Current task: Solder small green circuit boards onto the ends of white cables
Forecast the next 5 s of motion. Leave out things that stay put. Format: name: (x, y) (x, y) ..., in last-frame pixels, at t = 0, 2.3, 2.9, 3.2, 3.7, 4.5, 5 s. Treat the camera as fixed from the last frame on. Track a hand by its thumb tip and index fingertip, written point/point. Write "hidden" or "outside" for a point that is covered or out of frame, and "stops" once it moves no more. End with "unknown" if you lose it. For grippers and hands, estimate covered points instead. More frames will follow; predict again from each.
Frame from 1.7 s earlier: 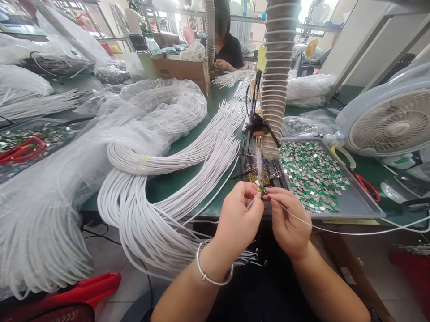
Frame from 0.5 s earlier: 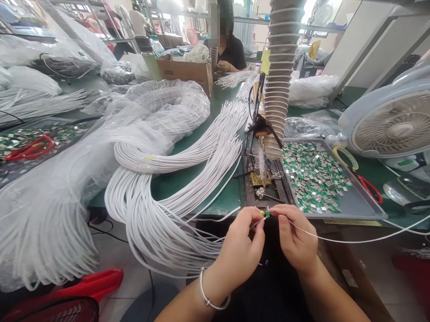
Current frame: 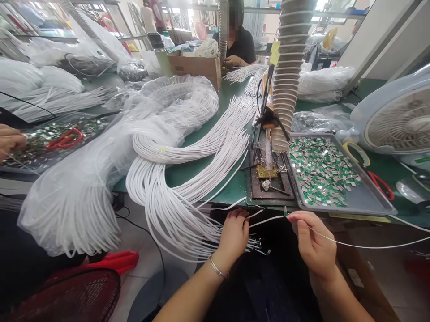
thin silver solder wire: (339, 243) hidden (395, 263) (381, 266) (364, 262) (305, 198) (308, 205)
white cable: hidden hidden (221, 232) (213, 229) (206, 221) (206, 227) (204, 232)
left hand: (245, 220)/(249, 214) (220, 180)/(223, 183) (288, 244)/(288, 251) (265, 216)/(265, 218) (245, 196)/(245, 197) (250, 200)/(249, 206) (252, 201)/(248, 207)
right hand: (298, 223)/(291, 220) (314, 250)/(310, 249) (319, 245)/(305, 250) (313, 231)/(303, 229) (306, 206)/(298, 199) (284, 175)/(279, 173) (286, 184)/(285, 181)

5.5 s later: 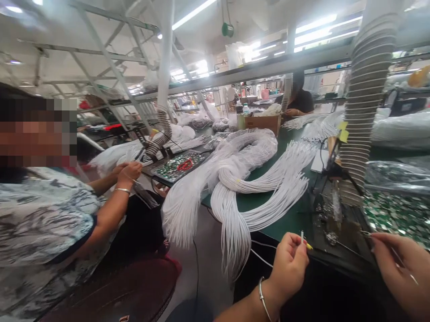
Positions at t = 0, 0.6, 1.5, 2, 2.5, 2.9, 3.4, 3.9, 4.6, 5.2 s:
thin silver solder wire: (411, 276) outside outside (382, 259) outside outside outside outside (385, 290) (393, 299)
white cable: (262, 260) (267, 248) (275, 244) (269, 244) (268, 244) (271, 246) (272, 246) stops
small green circuit board: hidden hidden hidden hidden hidden hidden (387, 240) (385, 240) (341, 242) (340, 240)
left hand: (308, 241)/(303, 247) (317, 232)/(312, 228) (328, 239)/(328, 238) (320, 225)/(320, 223) (311, 227)/(310, 230) (316, 234)/(317, 243) (322, 236)/(323, 246) (330, 238)/(326, 245) (338, 245)/(334, 251) (332, 241)/(331, 248)
right hand: (372, 239)/(372, 240) (370, 246)/(365, 244) (364, 263)/(353, 251) (362, 233)/(352, 222) (399, 239)/(385, 232) (404, 251)/(395, 251) (393, 244)/(385, 245) (393, 246)/(388, 248) (351, 247)/(343, 248) (365, 257)/(356, 239)

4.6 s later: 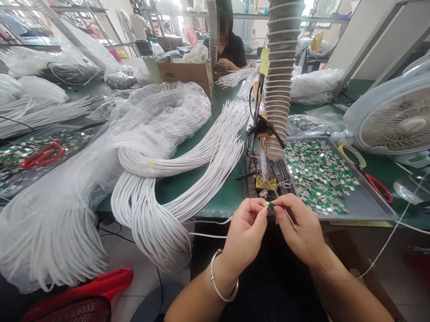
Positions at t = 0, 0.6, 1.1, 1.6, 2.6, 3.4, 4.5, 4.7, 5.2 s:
thin silver solder wire: (301, 236) (306, 242) (308, 241) (312, 244) (306, 237) (306, 239) (316, 252) (315, 241) (314, 241)
small green circuit board: (271, 205) (270, 203) (269, 199) (270, 197) (270, 193) (269, 193) (269, 198) (267, 193) (265, 189)
left hand: (268, 209)/(265, 216) (264, 205)/(263, 213) (266, 201)/(264, 208) (266, 201)/(264, 208) (265, 196)/(263, 204) (265, 197)/(264, 204) (268, 205)/(266, 211) (266, 202)/(265, 208) (264, 196)/(264, 202)
right hand: (278, 207)/(272, 210) (288, 210)/(282, 199) (285, 220)/(278, 212) (285, 214)/(275, 209) (281, 209)/(273, 202) (281, 209)/(271, 202) (285, 208)/(276, 197) (283, 209)/(274, 203) (279, 206)/(271, 201)

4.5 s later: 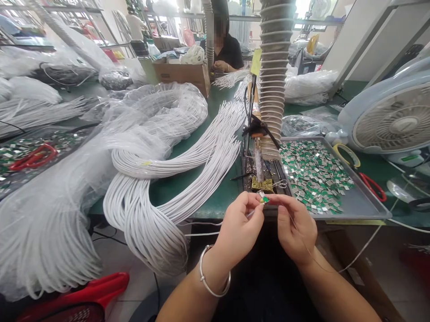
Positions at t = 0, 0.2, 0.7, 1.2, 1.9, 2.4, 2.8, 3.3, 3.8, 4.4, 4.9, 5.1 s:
thin silver solder wire: (310, 252) (309, 241) (308, 241) (308, 242) (314, 255) (332, 256) (343, 265) (342, 266) (340, 271) (344, 273) (342, 272) (337, 267)
small green circuit board: (264, 199) (262, 194) (260, 189) (260, 189) (271, 222) hidden hidden hidden hidden hidden hidden hidden
bunch of white cables: hidden hidden hidden hidden hidden (182, 204) (180, 207) (180, 206) (179, 204) (180, 203) (183, 148) (158, 135)
left hand: (263, 205)/(261, 211) (261, 202)/(260, 208) (259, 197)/(259, 203) (258, 199)/(259, 202) (263, 230)/(269, 236) (216, 196)/(211, 186) (216, 188)/(212, 186) (222, 191)/(214, 189) (220, 193)/(216, 191) (219, 189)/(220, 187) (200, 158)/(199, 156) (194, 153)/(191, 142)
right hand: (280, 208)/(271, 198) (278, 209)/(269, 204) (274, 207)/(265, 201) (272, 207)/(264, 201) (286, 228)/(277, 220) (304, 230)/(296, 223) (302, 227)/(296, 223) (302, 228)/(296, 225) (299, 229)/(292, 226) (300, 231)/(294, 227) (303, 237)/(296, 232) (305, 240)/(298, 234)

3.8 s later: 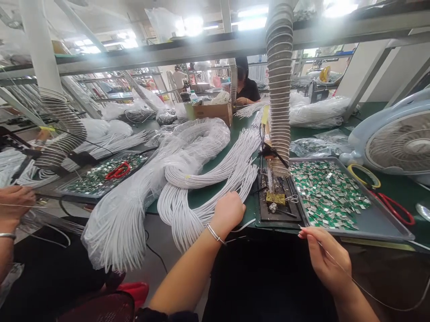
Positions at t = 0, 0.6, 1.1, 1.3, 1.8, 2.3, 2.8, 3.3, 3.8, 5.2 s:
thin silver solder wire: (349, 279) (355, 284) (354, 283) (350, 279) (381, 301) (372, 297) (347, 297) (370, 268) (406, 257) (358, 282)
bunch of white cables: (207, 209) (208, 208) (216, 165) (207, 157) (235, 236) (245, 245) (240, 248) (233, 242) (231, 242) (251, 213)
white cable: hidden hidden hidden hidden (365, 228) (377, 257) (316, 234) (294, 233) (313, 243) (270, 251)
left hand: (239, 203)/(236, 201) (239, 200)/(240, 198) (227, 172)/(226, 171) (226, 168)/(223, 161) (298, 256)/(306, 254) (315, 271)/(316, 276) (297, 265)/(293, 275) (271, 242)/(275, 236) (256, 242)/(263, 241) (268, 217)/(270, 220)
right hand: (310, 238)/(302, 234) (311, 241)/(304, 236) (314, 246)/(307, 241) (317, 250)/(310, 243) (343, 268)/(333, 266) (341, 260)/(328, 252) (322, 230)/(314, 232) (324, 228)/(317, 236) (358, 239)/(351, 246) (320, 202)/(315, 202)

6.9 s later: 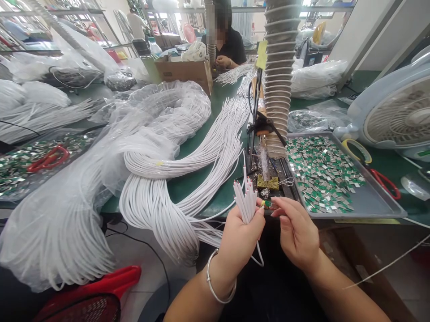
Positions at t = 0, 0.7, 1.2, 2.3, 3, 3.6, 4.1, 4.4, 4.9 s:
thin silver solder wire: (319, 268) (319, 254) (317, 245) (317, 245) (325, 251) (323, 242) (321, 240) (321, 242) (320, 255)
bunch of white cables: (247, 202) (249, 196) (249, 191) (249, 190) (249, 195) (244, 186) (243, 184) (244, 186) (249, 192)
white cable: (261, 258) (265, 252) (268, 250) (267, 249) (263, 249) (264, 245) (264, 245) (263, 245) (259, 252)
small green circuit board: (267, 204) (269, 196) (271, 191) (271, 191) (272, 202) (270, 193) (269, 192) (269, 194) (272, 199)
left hand: (265, 208)/(264, 207) (267, 199)/(266, 200) (267, 196)/(266, 195) (266, 196)/(266, 195) (267, 202)/(267, 208) (266, 192)/(265, 199) (265, 191)/(264, 198) (265, 192)/(265, 200) (268, 203)/(269, 207)
right hand: (283, 217)/(274, 202) (284, 209)/(276, 206) (282, 204)/(274, 201) (281, 204)/(273, 200) (280, 205)/(273, 204) (276, 197)/(271, 196) (275, 196)/(270, 195) (275, 199)/(271, 198) (281, 204)/(272, 197)

